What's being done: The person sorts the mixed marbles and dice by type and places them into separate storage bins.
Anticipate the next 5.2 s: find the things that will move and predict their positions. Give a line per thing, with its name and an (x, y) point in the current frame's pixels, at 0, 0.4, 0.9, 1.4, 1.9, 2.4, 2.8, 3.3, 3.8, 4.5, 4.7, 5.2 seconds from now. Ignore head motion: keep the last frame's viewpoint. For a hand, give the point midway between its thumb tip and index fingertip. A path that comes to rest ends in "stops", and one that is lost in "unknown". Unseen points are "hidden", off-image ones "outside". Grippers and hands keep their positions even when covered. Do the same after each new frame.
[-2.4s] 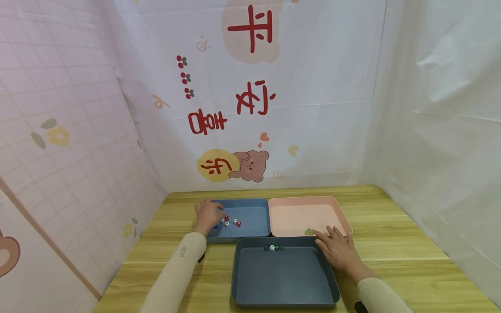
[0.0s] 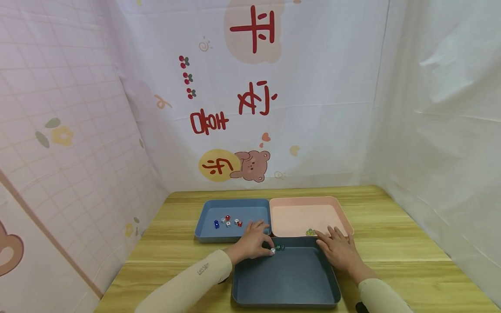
white die: (272, 251) (272, 247) (265, 230) (242, 213) (220, 216) (221, 224) stops
left hand: (273, 253) (272, 251) (265, 234) (242, 216) (220, 218) (219, 218) (218, 217) (229, 228) (240, 249) (239, 256) (239, 256) unknown

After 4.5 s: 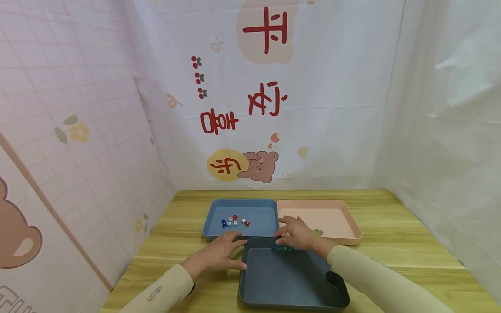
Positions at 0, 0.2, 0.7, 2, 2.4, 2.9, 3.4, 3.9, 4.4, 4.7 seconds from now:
blue glass marble: (275, 248) (275, 248) (275, 249) (314, 212) (324, 222) (311, 233) stops
right hand: (277, 242) (276, 246) (277, 253) (316, 213) (328, 222) (330, 216) (324, 216) (309, 226) (297, 249) (295, 253)

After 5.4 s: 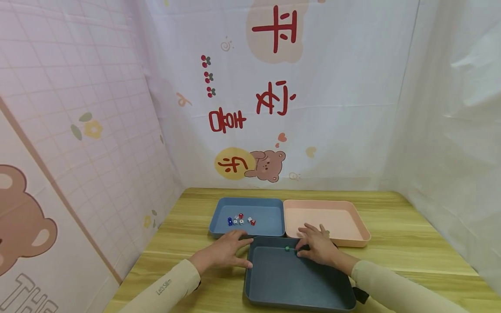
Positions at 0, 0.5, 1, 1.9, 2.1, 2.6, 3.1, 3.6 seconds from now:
dark green glass marble: (297, 252) (306, 230) (334, 217) hidden hidden (342, 211) stops
bright green glass marble: (287, 249) (287, 249) (287, 249) (287, 249) (287, 249) (287, 249) (273, 249) hidden
right hand: (299, 255) (308, 234) (335, 219) (334, 210) (318, 208) (282, 238) (280, 251) unknown

